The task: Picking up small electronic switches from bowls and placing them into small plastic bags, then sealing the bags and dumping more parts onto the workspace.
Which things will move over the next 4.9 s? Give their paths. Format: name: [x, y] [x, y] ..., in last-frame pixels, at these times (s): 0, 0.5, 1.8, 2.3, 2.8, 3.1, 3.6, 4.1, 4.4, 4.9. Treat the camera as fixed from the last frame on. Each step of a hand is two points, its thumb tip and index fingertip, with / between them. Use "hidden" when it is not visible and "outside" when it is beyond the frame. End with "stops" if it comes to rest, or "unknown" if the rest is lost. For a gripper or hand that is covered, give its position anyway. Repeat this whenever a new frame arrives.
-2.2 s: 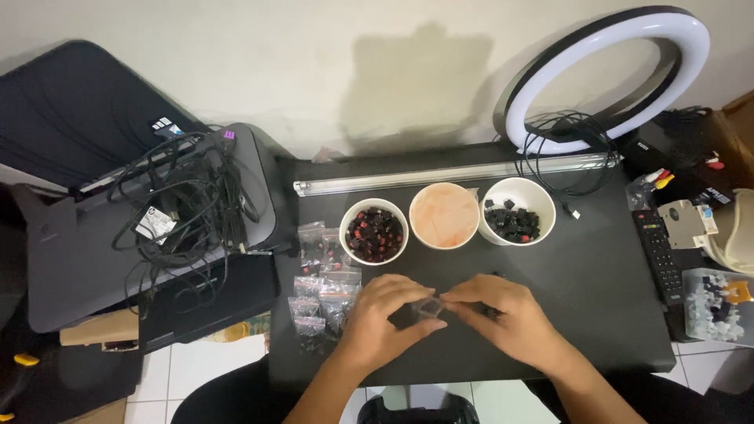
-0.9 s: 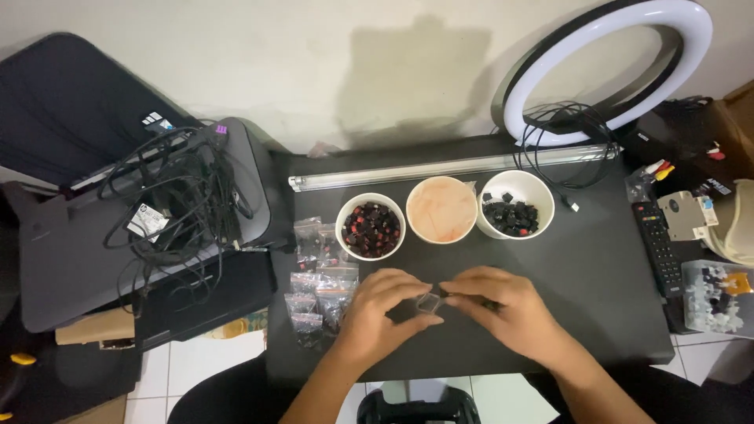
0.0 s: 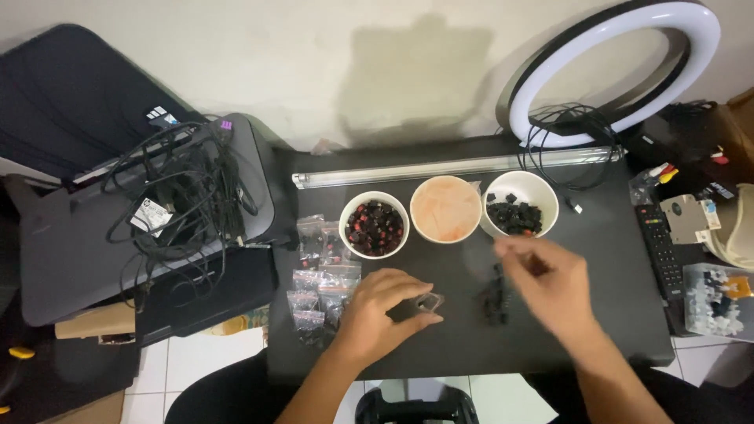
small black switch: hidden [483, 293] [448, 298] hidden hidden hidden hidden hidden hidden hidden
small black switch: hidden hidden hidden hidden [484, 304] [463, 289] [442, 304] hidden hidden hidden
small black switch: hidden hidden hidden hidden hidden hidden hidden hidden [486, 317] [463, 298]
left hand: [438, 320]/[430, 289] [447, 323]/[441, 293] [446, 324]/[439, 296] [446, 322]/[438, 293] [446, 323]/[438, 293] [445, 324]/[439, 292] [448, 324]/[442, 299] [438, 305]/[435, 283] [445, 318]/[437, 290] [444, 322]/[438, 291]
right hand: [506, 257]/[497, 248] [483, 301]/[490, 297] [459, 314]/[451, 285] [478, 312]/[484, 297] [492, 316]/[485, 309] [469, 301]/[466, 288] [450, 315]/[447, 302] [487, 328]/[491, 316] [492, 327]/[496, 324] [465, 310]/[462, 299]

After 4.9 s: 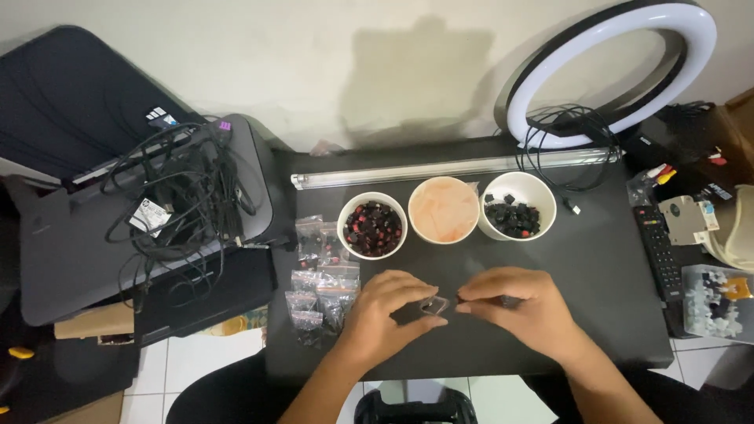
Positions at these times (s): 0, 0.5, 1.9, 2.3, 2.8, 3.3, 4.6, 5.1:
small black switch: [461, 299] [437, 305] hidden hidden hidden hidden hidden hidden
left hand: [442, 323]/[436, 292] [444, 325]/[438, 293] [442, 322]/[429, 296] [441, 326]/[406, 309] [432, 300]/[426, 298] [426, 293]/[421, 297] [420, 295]/[424, 295] [431, 310]/[427, 284]
right hand: [463, 310]/[460, 299] [453, 312]/[442, 304] [451, 302]/[434, 290] [444, 310]/[431, 307] [453, 293]/[446, 295] [447, 297]/[444, 300] [436, 300]/[432, 300] [449, 288]/[438, 285]

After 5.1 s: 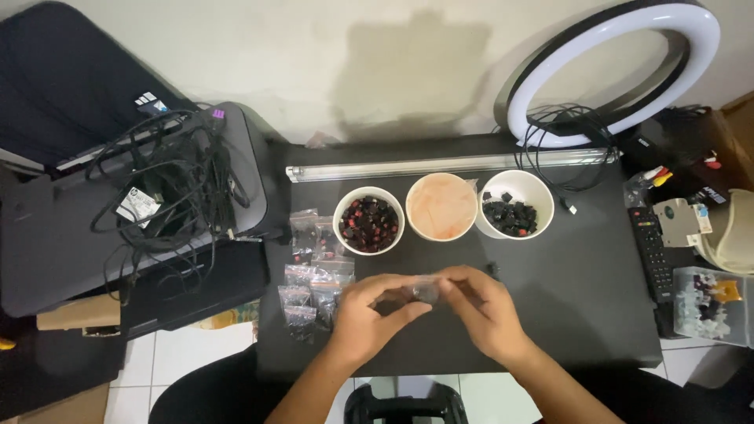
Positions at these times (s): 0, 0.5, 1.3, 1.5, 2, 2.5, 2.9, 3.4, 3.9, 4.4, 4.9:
small clear zip bag: [424, 290] [370, 250] [302, 189] [297, 191] [300, 192] [305, 191] [309, 199] stops
left hand: [427, 307]/[423, 281] [376, 265]/[355, 246] [316, 221]/[305, 196] [313, 219]/[301, 200] [329, 233]/[317, 212] [334, 260]/[312, 208] [328, 257]/[322, 207] [428, 295]/[430, 290] [425, 297]/[425, 295] stops
right hand: [446, 285]/[434, 282] [384, 263]/[382, 245] [320, 184]/[319, 189] [313, 185]/[315, 193] [311, 183]/[312, 184] [318, 196]/[318, 199] [351, 200]/[352, 204] [440, 292]/[433, 285] [492, 260]/[485, 251] [466, 215]/[480, 208] [468, 221]/[471, 219]

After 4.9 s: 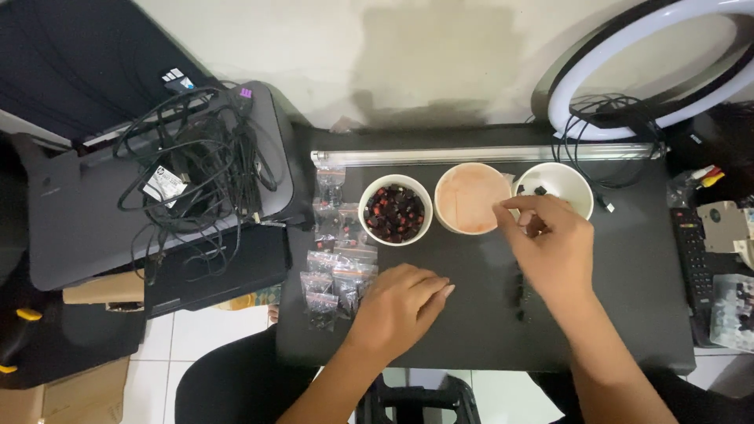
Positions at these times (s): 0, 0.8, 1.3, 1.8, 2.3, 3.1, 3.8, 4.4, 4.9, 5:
small clear zip bag: [500, 207] [457, 270] [451, 274] [447, 284] [445, 285] [450, 294] [453, 289] [455, 293] [459, 296] [462, 298]
left hand: [448, 291]/[448, 284] [440, 275]/[438, 274] [436, 270]/[439, 257] [443, 276]/[427, 289] [451, 306]/[444, 267] [461, 315]/[457, 278] [470, 322]/[460, 271] [469, 320]/[464, 271] [472, 316]/[467, 278] [473, 317]/[469, 279]
right hand: [500, 212]/[502, 210] [479, 277]/[469, 274] [472, 274]/[460, 279] [467, 279]/[456, 282] [468, 274]/[450, 271] [460, 297]/[457, 289] [468, 297]/[464, 285] [470, 297]/[465, 288] [538, 259]/[530, 255] [536, 264]/[538, 260]

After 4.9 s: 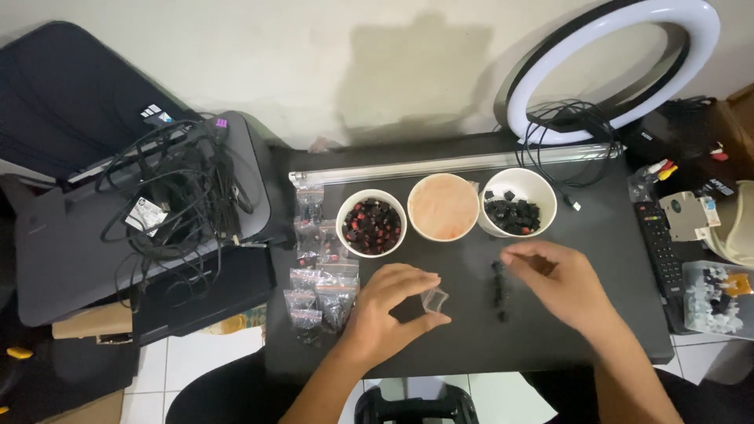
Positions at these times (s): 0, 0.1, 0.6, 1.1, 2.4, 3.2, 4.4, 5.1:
small black switch: [497, 266] [497, 266] [494, 266] [452, 293] [441, 297] hidden hidden hidden
small black switch: hidden hidden hidden hidden hidden [496, 277] [442, 299] [441, 298]
right hand: [509, 260]/[502, 257] [508, 265]/[510, 261] [501, 271]/[493, 261] [459, 300]/[451, 288] [459, 304]/[448, 297] [495, 285]/[505, 278] [452, 307]/[441, 296] [455, 302]/[445, 292]

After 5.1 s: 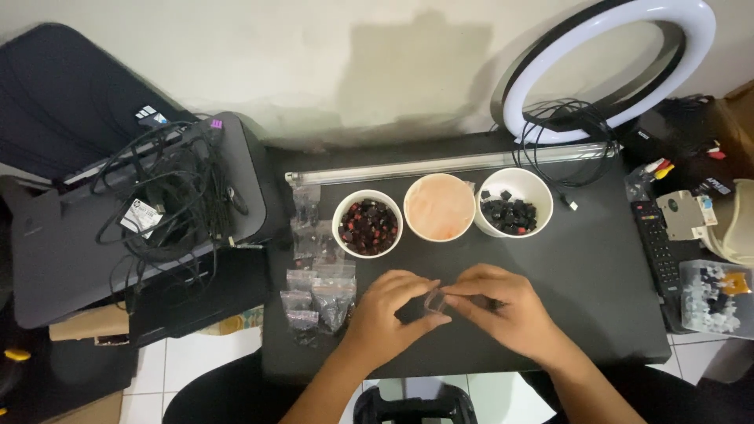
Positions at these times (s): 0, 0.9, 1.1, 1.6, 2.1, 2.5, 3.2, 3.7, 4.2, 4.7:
small black switch: hidden [494, 287] [494, 289] [458, 293] [437, 303] hidden hidden hidden hidden hidden
small black switch: hidden hidden hidden hidden hidden hidden [480, 285] [461, 294] [435, 305] [436, 306]
right hand: [451, 302]/[441, 292] [497, 293]/[501, 292] [498, 294]/[498, 297] [465, 303]/[461, 295] [449, 315]/[444, 307] [472, 290]/[467, 285] [482, 297]/[475, 292] [464, 308]/[462, 293] [450, 316]/[438, 300] [455, 309]/[445, 302]

